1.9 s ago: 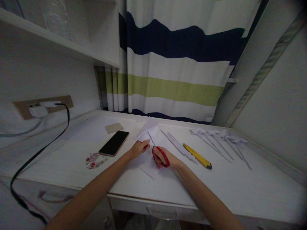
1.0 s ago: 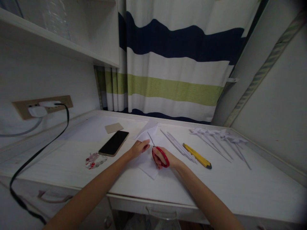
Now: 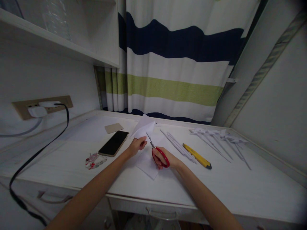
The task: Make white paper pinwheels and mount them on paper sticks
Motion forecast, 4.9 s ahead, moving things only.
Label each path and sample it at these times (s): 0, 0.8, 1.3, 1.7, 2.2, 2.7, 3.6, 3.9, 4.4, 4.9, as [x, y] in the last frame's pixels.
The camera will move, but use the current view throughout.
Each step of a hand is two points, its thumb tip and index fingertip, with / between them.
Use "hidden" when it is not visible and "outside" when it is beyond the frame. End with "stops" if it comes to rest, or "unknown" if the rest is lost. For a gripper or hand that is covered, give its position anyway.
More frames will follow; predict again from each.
red-handled scissors: [155, 149] [174, 135] [170, 136] [170, 136] [179, 134] [168, 138] [165, 140] stops
creased white paper square: [143, 128] [150, 142] [151, 142] [152, 138] [160, 127] [148, 133] [151, 131] [151, 131] [150, 131] [147, 128]
left hand: [148, 138]/[150, 139] [147, 141]/[149, 140] [147, 142]/[149, 141] [146, 140]/[148, 139] [153, 145]/[152, 149] [154, 143]/[154, 150] [153, 145]/[155, 146] [154, 144]/[155, 147] [154, 145]/[156, 147] [152, 141]/[154, 142]
right hand: [151, 151]/[150, 159] [166, 136]/[165, 136] [165, 137]/[163, 138] [165, 138]/[163, 139] [171, 135]/[169, 134] [162, 139]/[160, 140] [159, 140]/[157, 142] [159, 140]/[157, 142] [159, 140]/[157, 142] [161, 138]/[157, 142]

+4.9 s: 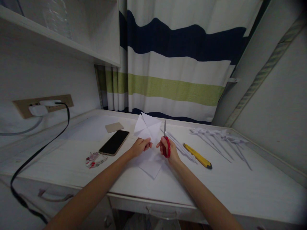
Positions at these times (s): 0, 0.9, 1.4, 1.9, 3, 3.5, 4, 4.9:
red-handled scissors: [166, 138] [164, 139] [156, 146] stops
creased white paper square: [147, 128] [146, 127] [138, 123] stops
left hand: [153, 141]/[154, 142] [151, 139]/[151, 143] [147, 133]/[148, 137] [147, 134]/[148, 140] [148, 135]/[149, 137] unknown
right hand: [161, 137]/[158, 142] [160, 139]/[157, 141] [152, 146]/[150, 150] [152, 147]/[150, 152] [152, 147]/[151, 153] [152, 147]/[150, 153] [152, 147]/[151, 154] [152, 147]/[152, 156]

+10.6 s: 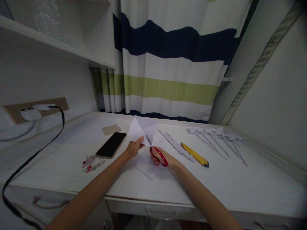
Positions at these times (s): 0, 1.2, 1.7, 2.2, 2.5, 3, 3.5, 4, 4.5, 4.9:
red-handled scissors: [153, 148] [153, 148] [153, 148] [153, 148] [153, 148] [153, 148] [160, 142] [161, 142] [167, 137] [170, 136]
creased white paper square: [144, 131] [144, 131] [144, 131] [143, 132] [143, 131] [143, 130] [142, 137] [145, 140] [149, 136] [153, 131]
left hand: [143, 137]/[145, 136] [144, 137]/[146, 139] [144, 137]/[146, 138] [144, 136]/[145, 138] [144, 137]/[147, 138] [144, 137]/[145, 137] [141, 135]/[143, 135] [145, 140]/[148, 141] [145, 140]/[148, 144] [152, 144]/[152, 149]
right hand: [149, 151]/[146, 156] [149, 151]/[148, 157] [149, 151]/[148, 158] [149, 151]/[149, 159] [149, 152]/[149, 159] [148, 153]/[149, 159] [154, 144]/[152, 147] [155, 143]/[153, 145] [161, 138]/[159, 138] [163, 137]/[162, 137]

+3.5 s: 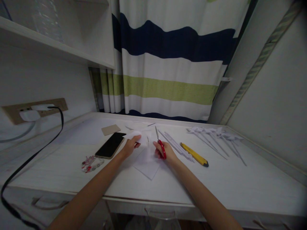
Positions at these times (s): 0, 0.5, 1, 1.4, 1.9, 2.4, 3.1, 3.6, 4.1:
red-handled scissors: [159, 142] [161, 142] [166, 136] [169, 135] [165, 137] [155, 144] [153, 147] stops
creased white paper square: [141, 137] [144, 141] [148, 136] [152, 131] [151, 131] [138, 123] stops
left hand: [140, 135]/[143, 135] [144, 140]/[147, 141] [145, 140]/[147, 144] [152, 144]/[152, 149] [151, 143]/[150, 151] [141, 133]/[143, 144] [141, 133]/[145, 141] stops
right hand: [154, 144]/[152, 147] [155, 143]/[152, 145] [160, 138]/[158, 138] [163, 137]/[161, 137] [159, 138]/[157, 139] [151, 145]/[149, 149] [149, 148]/[147, 154] stops

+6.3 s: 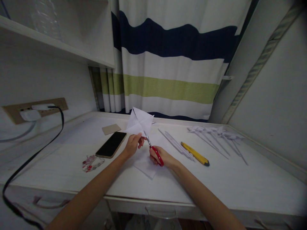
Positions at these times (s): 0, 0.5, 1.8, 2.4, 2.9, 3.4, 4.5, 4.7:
left hand: [143, 133]/[144, 144] [142, 133]/[145, 143] [144, 134]/[146, 145] [145, 135]/[146, 146] [145, 135]/[147, 145] [146, 135]/[146, 146] [147, 137]/[147, 147] [147, 137]/[148, 146]

